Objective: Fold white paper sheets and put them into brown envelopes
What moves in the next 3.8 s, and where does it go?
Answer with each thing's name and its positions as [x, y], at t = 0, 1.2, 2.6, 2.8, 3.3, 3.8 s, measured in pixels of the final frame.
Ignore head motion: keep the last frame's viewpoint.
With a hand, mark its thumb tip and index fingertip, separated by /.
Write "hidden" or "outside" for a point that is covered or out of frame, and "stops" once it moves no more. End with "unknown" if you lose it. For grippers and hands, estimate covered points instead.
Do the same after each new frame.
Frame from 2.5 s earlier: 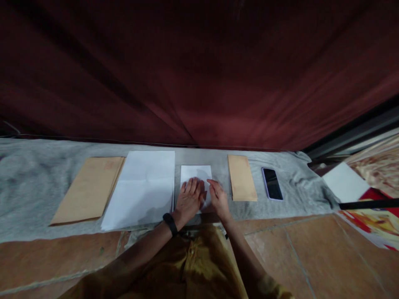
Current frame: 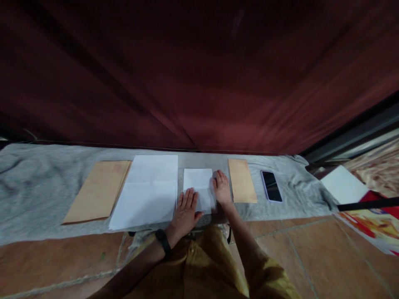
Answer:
left hand: [201, 212]/[197, 195] [190, 214]/[201, 206] [185, 192]/[184, 199] [185, 189]/[185, 195] [185, 187]/[184, 190] [185, 186]/[183, 189]
right hand: [214, 181]/[215, 173] [220, 200]/[214, 192] [215, 191]/[212, 193] [215, 189]/[212, 191] [214, 188]/[212, 189] [215, 187]/[212, 188]

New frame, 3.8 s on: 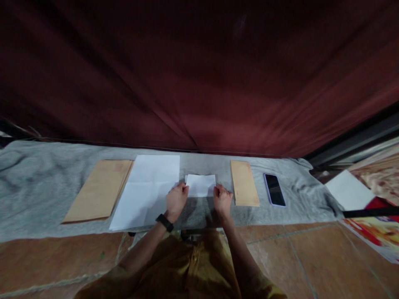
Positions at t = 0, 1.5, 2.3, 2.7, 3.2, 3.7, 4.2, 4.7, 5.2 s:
left hand: [187, 187]/[185, 190] [186, 189]/[182, 187] [189, 194]/[191, 188] [204, 212]/[203, 196] [204, 214]/[205, 197] [200, 213]/[200, 198] [204, 212]/[201, 195] [202, 202]/[199, 188] [199, 191]/[193, 179]
right hand: [217, 189]/[214, 190] [216, 191]/[216, 191] [215, 192]/[215, 185] [214, 192]/[215, 185] [216, 192]/[215, 185] [194, 192]/[194, 184] [202, 188]/[202, 178] [204, 188]/[206, 177] [204, 188]/[206, 177]

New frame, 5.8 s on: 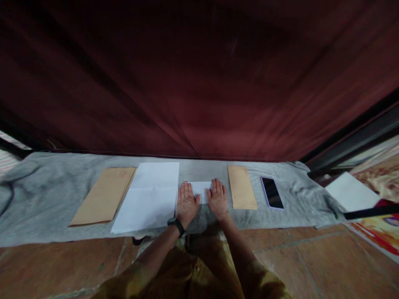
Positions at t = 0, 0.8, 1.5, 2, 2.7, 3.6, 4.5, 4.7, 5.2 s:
folded white paper sheet: [201, 193] [199, 193] [205, 181] [203, 190] [201, 196] stops
left hand: [198, 196]/[189, 185] [194, 204]/[198, 195] [200, 191]/[203, 193] [195, 194]/[194, 193] [188, 204]/[190, 199] [208, 219]/[203, 203] [200, 223]/[195, 205] [201, 223]/[195, 204] [203, 213]/[200, 198]
right hand: [209, 191]/[213, 181] [206, 206]/[203, 196] [221, 196]/[214, 191] [211, 200]/[210, 203] [215, 200]/[215, 193] [203, 206]/[204, 193] [201, 206]/[200, 194] [202, 210]/[200, 199] [209, 213]/[209, 199]

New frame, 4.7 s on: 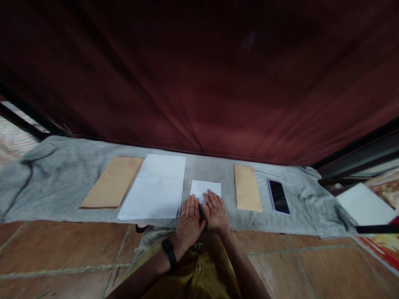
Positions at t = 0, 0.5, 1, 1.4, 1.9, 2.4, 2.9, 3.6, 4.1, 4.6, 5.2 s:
left hand: [203, 219]/[199, 200] [207, 210]/[204, 194] [207, 199]/[204, 185] [208, 200]/[204, 186] [211, 210]/[213, 196] [210, 219]/[212, 203] [207, 220]/[204, 201] [207, 220]/[208, 204] [207, 222]/[205, 203] [204, 216]/[204, 202] [198, 205]/[206, 198]
right hand: [205, 207]/[204, 195] [212, 210]/[213, 196] [212, 208]/[214, 196] [215, 198]/[216, 188] [215, 196]/[217, 186] [212, 204]/[212, 191] [210, 214]/[212, 199] [210, 215]/[209, 201] [218, 220]/[217, 205] [210, 218]/[211, 203] [212, 215]/[212, 202]

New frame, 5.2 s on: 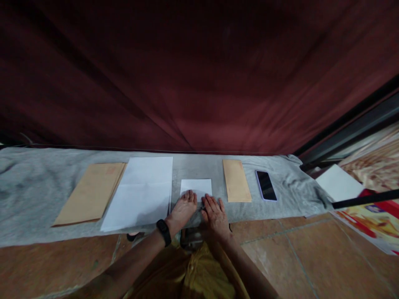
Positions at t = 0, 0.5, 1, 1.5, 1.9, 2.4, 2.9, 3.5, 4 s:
folded white paper sheet: [196, 190] [196, 190] [196, 189] [196, 189] [197, 181] [195, 193] [198, 191] stops
left hand: [188, 204]/[196, 196] [189, 203]/[195, 195] [182, 202]/[188, 195] [181, 200]/[187, 191] [182, 190]/[178, 178] [192, 192]/[191, 188] [193, 195]/[191, 189] [188, 192]/[185, 181] [186, 197]/[184, 182]
right hand: [203, 212]/[202, 199] [201, 205]/[197, 194] [203, 203]/[197, 196] [204, 203]/[197, 196] [212, 195]/[205, 189] [205, 196]/[203, 196] [207, 199]/[207, 200] [209, 194]/[212, 196] [211, 195]/[212, 199]

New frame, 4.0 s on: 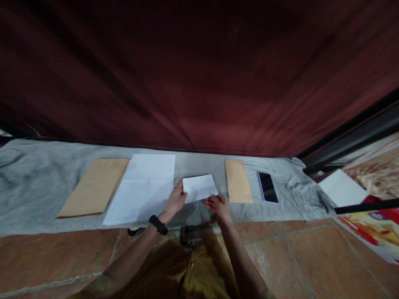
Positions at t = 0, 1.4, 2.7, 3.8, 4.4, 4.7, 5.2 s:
left hand: [187, 195]/[186, 180] [201, 217]/[202, 202] [196, 197]/[197, 184] [196, 198]/[197, 185] [195, 201]/[193, 187] [198, 213]/[198, 198] [194, 215]/[195, 200]

